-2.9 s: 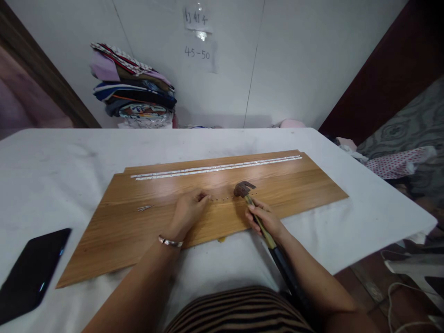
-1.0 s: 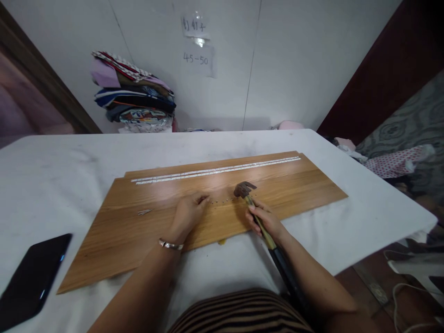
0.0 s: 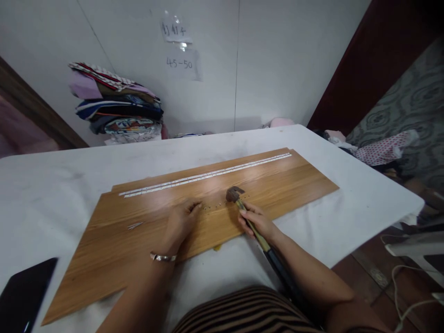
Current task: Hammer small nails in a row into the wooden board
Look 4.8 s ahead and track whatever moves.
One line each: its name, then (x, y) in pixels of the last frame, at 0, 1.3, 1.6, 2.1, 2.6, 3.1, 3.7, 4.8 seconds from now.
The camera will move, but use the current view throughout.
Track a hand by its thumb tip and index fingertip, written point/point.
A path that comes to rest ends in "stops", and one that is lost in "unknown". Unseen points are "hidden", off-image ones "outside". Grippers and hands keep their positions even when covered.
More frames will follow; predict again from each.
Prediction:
claw hammer with yellow and black handle: (264, 244) (265, 244) (263, 241) (265, 242) (264, 243) (266, 243) (267, 244) (275, 238)
left hand: (200, 204)/(204, 204) (198, 206)/(201, 200) (200, 206)/(202, 202) (201, 206)/(201, 207) (201, 204)/(203, 205) (200, 206)/(203, 201) (198, 205)/(199, 206) (235, 196)/(236, 198)
right hand: (240, 211)/(239, 212) (243, 209)/(245, 213) (241, 209)/(242, 211) (244, 209)/(247, 213) (242, 210)/(245, 215) (243, 209)/(245, 212) (244, 209)/(245, 212) (257, 201)/(256, 202)

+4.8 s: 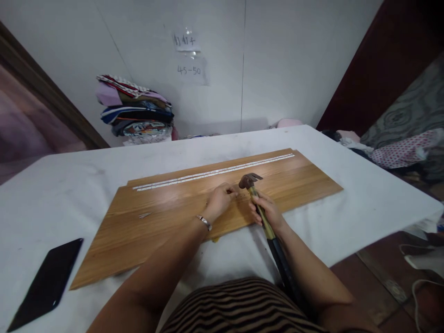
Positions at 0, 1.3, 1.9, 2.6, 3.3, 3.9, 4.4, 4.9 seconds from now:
left hand: (235, 193)/(236, 195) (201, 207)/(202, 209) (203, 209)/(203, 212) stops
right hand: (253, 197)/(253, 198) (246, 202)/(245, 201) stops

